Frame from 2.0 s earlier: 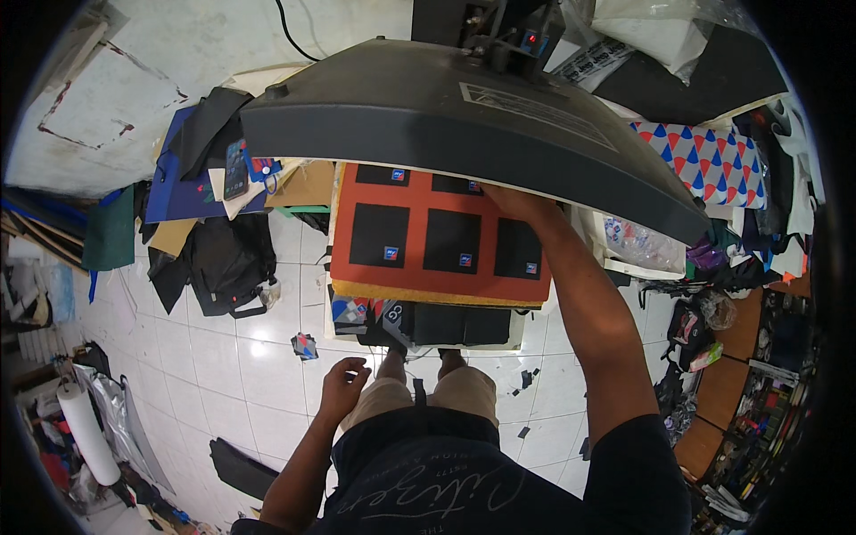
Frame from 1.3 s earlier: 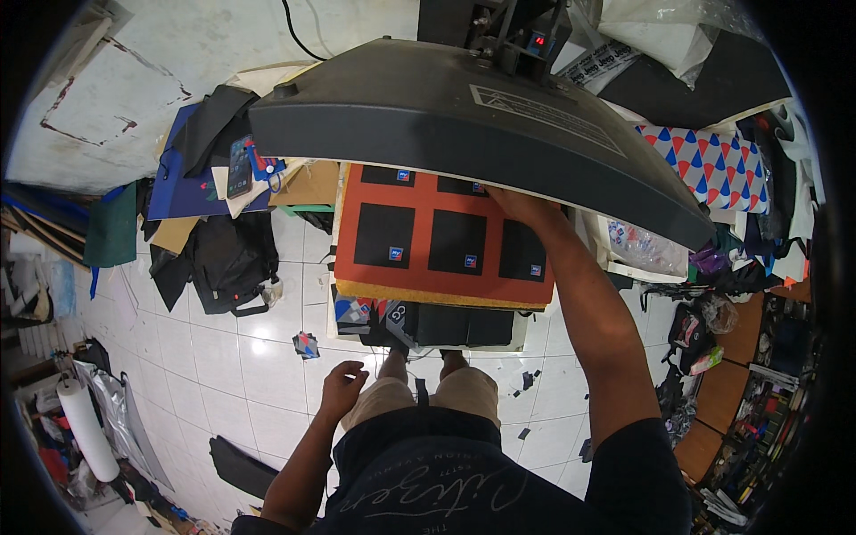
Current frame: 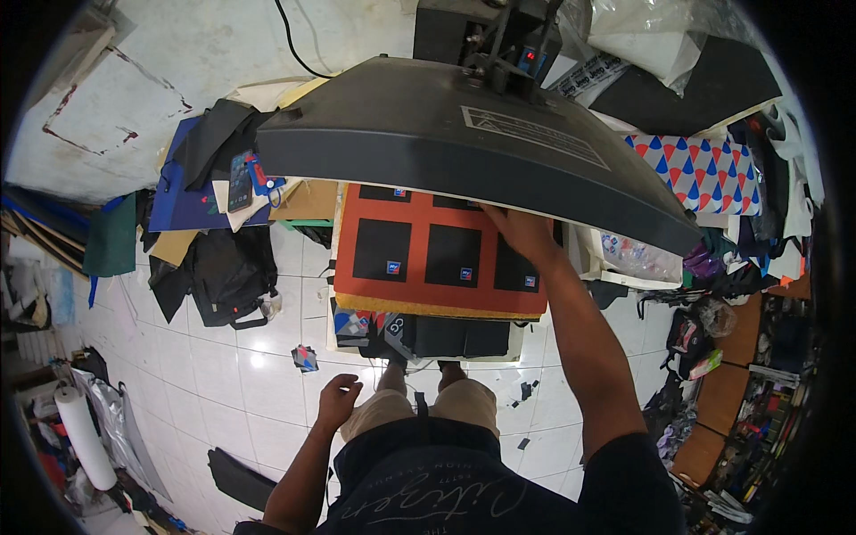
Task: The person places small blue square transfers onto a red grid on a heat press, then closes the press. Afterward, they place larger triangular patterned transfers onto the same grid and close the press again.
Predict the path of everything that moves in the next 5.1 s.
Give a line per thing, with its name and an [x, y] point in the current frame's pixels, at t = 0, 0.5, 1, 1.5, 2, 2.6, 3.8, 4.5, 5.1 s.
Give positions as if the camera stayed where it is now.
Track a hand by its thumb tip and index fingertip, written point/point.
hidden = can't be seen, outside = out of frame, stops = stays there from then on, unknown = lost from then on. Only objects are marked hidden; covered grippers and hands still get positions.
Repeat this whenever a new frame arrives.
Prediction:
small blue square transfer: hidden hidden hidden hidden [353, 318] [412, 342] hidden hidden hidden
left hand: [360, 385]/[355, 378] [341, 349]/[333, 339] [369, 329]/[365, 315] [364, 329]/[363, 325] [362, 330]/[361, 325] [409, 347]/[410, 336] [369, 391]/[364, 384] [363, 396]/[357, 390] [361, 397]/[356, 391]
right hand: [485, 205]/[489, 190] [419, 390]/[417, 381] [440, 389]/[440, 383] [434, 387]/[435, 381] [427, 383]/[428, 377] [421, 345]/[424, 338] [540, 212]/[546, 194] [534, 209]/[537, 193] [535, 210]/[539, 193]

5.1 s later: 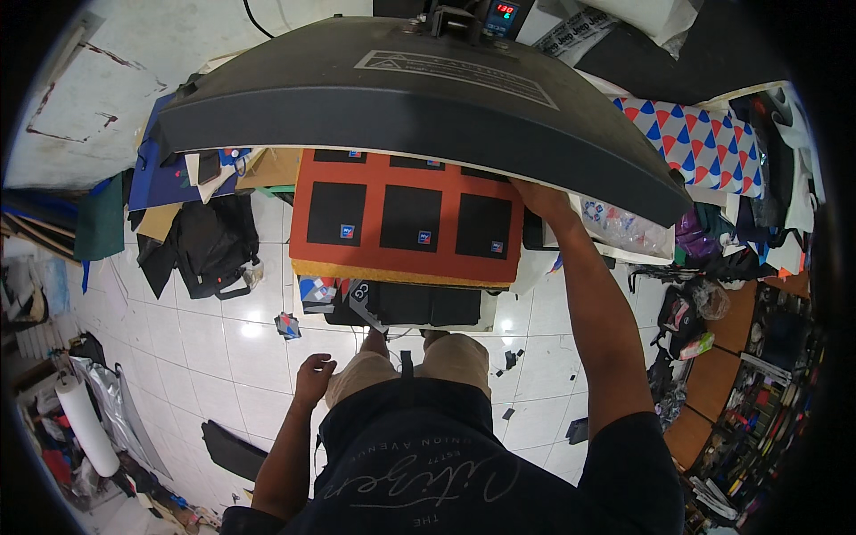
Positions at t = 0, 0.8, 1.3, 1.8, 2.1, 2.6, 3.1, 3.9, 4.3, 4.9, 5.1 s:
heat press upper platen with lever: [431, 100] [431, 100] [431, 100] [449, 84] [457, 78] [348, 158] [349, 156] [372, 140] [370, 141] stops
left hand: [333, 364]/[329, 359] [332, 363]/[328, 359] [327, 360]/[323, 356] [311, 347]/[308, 345] [307, 354]/[304, 351] [313, 351]/[311, 350] [320, 359]/[319, 359] [287, 283]/[293, 283] [292, 271]/[299, 272] [307, 249]/[321, 246] [309, 250]/[326, 246]
right hand: [510, 171]/[515, 154] [520, 171]/[524, 156] [508, 290]/[521, 279] unknown

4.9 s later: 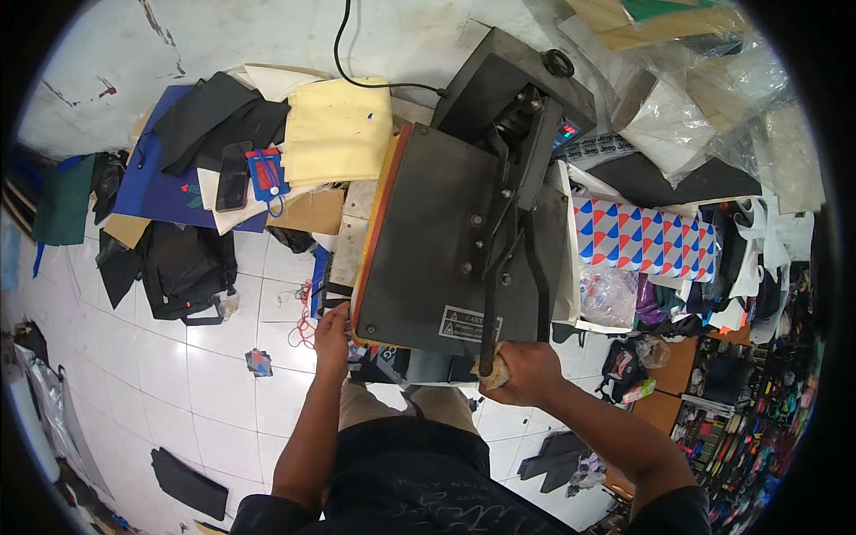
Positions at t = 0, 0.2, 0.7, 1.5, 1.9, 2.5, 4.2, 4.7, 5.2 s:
heat press upper platen with lever: [463, 243] [465, 243] [462, 241] [462, 243] [462, 243] [461, 244] hidden [556, 220] [556, 220]
black fabric piece with blue logo: [397, 286] [397, 286] [397, 286] [397, 286] [397, 286] [397, 286] [397, 286] [420, 215] [403, 282]
left hand: [342, 308]/[350, 305] [343, 309]/[355, 305] [348, 310]/[361, 309] [346, 306]/[362, 309] [344, 304]/[358, 305] [360, 318]/[358, 306] [377, 274]/[363, 269] [411, 237]/[396, 232] [378, 300]/[368, 294]

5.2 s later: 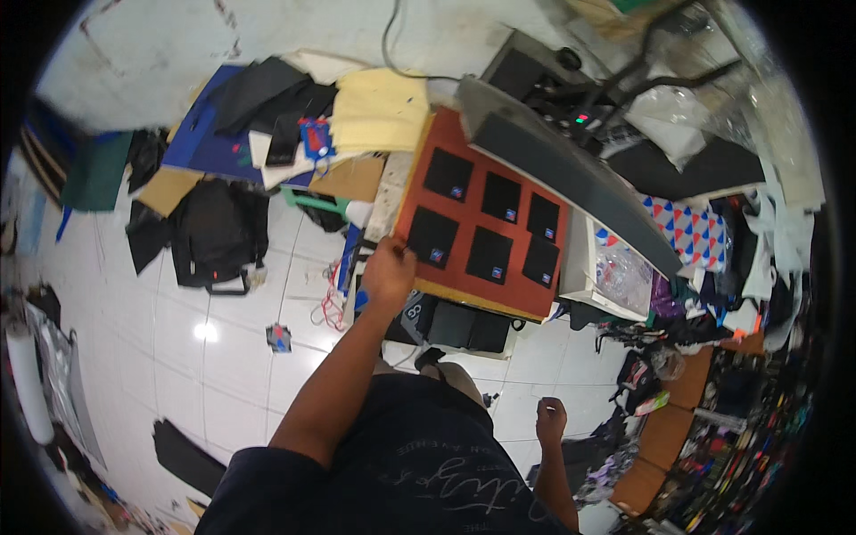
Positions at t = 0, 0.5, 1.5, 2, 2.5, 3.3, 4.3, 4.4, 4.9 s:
black fabric piece with blue logo: [540, 261] [540, 261] [532, 260] [530, 260] [524, 270] [535, 271] stops
left hand: [407, 251]/[398, 247] [392, 257]/[381, 247] [455, 280]/[459, 260] [455, 280]/[458, 262] [454, 280]/[458, 262] [408, 267]/[415, 239] [408, 267]/[406, 242] [403, 267]/[403, 241] [336, 328]/[327, 316]
right hand: [540, 400]/[542, 399] [524, 327]/[527, 326] [532, 284]/[534, 288] [528, 282]/[529, 290] [527, 294]/[530, 298] [502, 296]/[508, 288] [521, 347]/[525, 344] [531, 346]/[535, 344] [624, 293]/[624, 292]

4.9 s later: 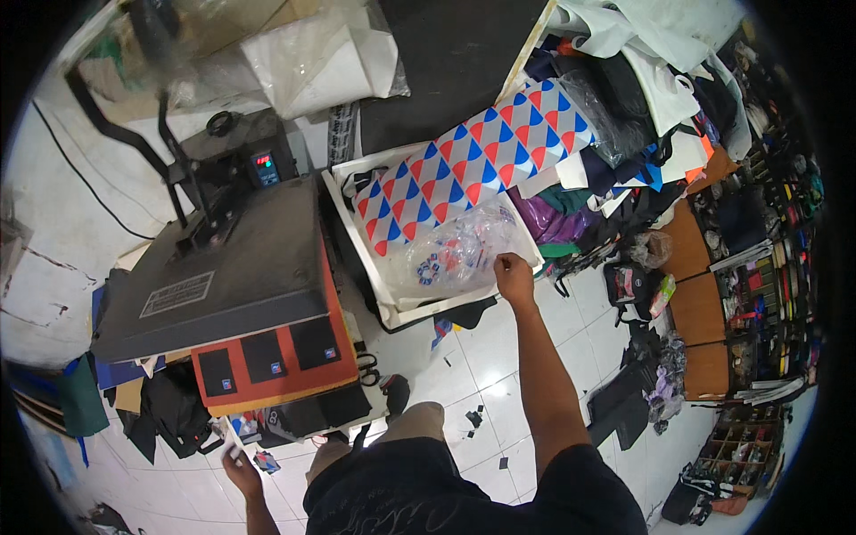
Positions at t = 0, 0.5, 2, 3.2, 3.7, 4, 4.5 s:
stack of triangle-patterned transfers: hidden hidden hidden [456, 312] [349, 381] [304, 395] [256, 443]
left hand: [240, 453]/[231, 446] [292, 493]/[292, 491] [319, 481]/[314, 482] [414, 368]/[411, 342] [344, 384]/[342, 371] [297, 404]/[296, 393] [248, 445]/[252, 435]
right hand: [493, 261]/[495, 259] [471, 260]/[479, 243] [477, 261]/[482, 241] [475, 310]/[464, 311] [375, 383]/[378, 373] [334, 399]/[333, 387] [275, 435]/[278, 419]

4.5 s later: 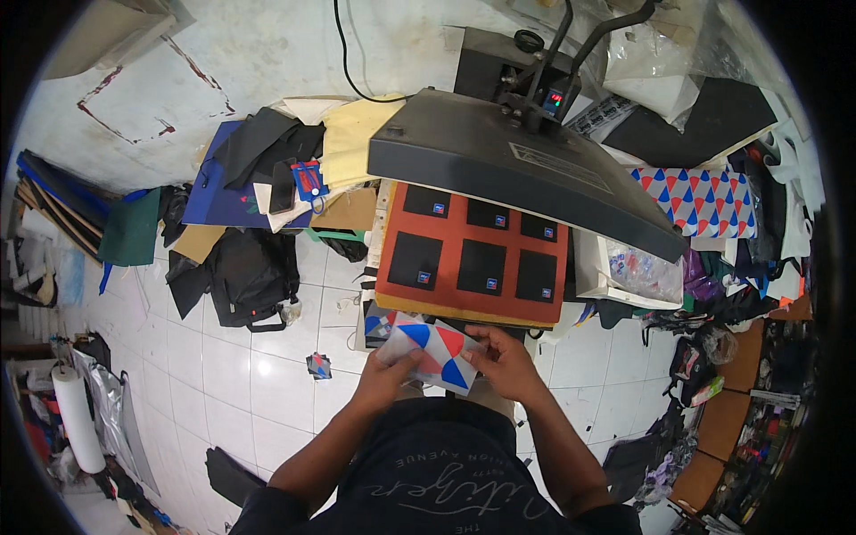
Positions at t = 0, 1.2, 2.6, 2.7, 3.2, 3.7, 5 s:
stack of triangle-patterned transfers: [428, 353] [319, 321] [362, 307] [365, 306] [383, 329] [391, 329] [396, 322]
single triangle-patterned transfer sheet: hidden hidden [386, 288] [391, 290] [416, 259] stops
left hand: [420, 353]/[422, 342] [316, 328]/[318, 322] [355, 309]/[361, 307] [360, 308]/[365, 306] [368, 331]/[374, 311] [382, 329]/[397, 283] [383, 322]/[397, 275]
right hand: [465, 351]/[467, 336] [398, 292]/[398, 285] [412, 273]/[421, 264] [417, 273]/[424, 267] [439, 246]/[444, 244] stops

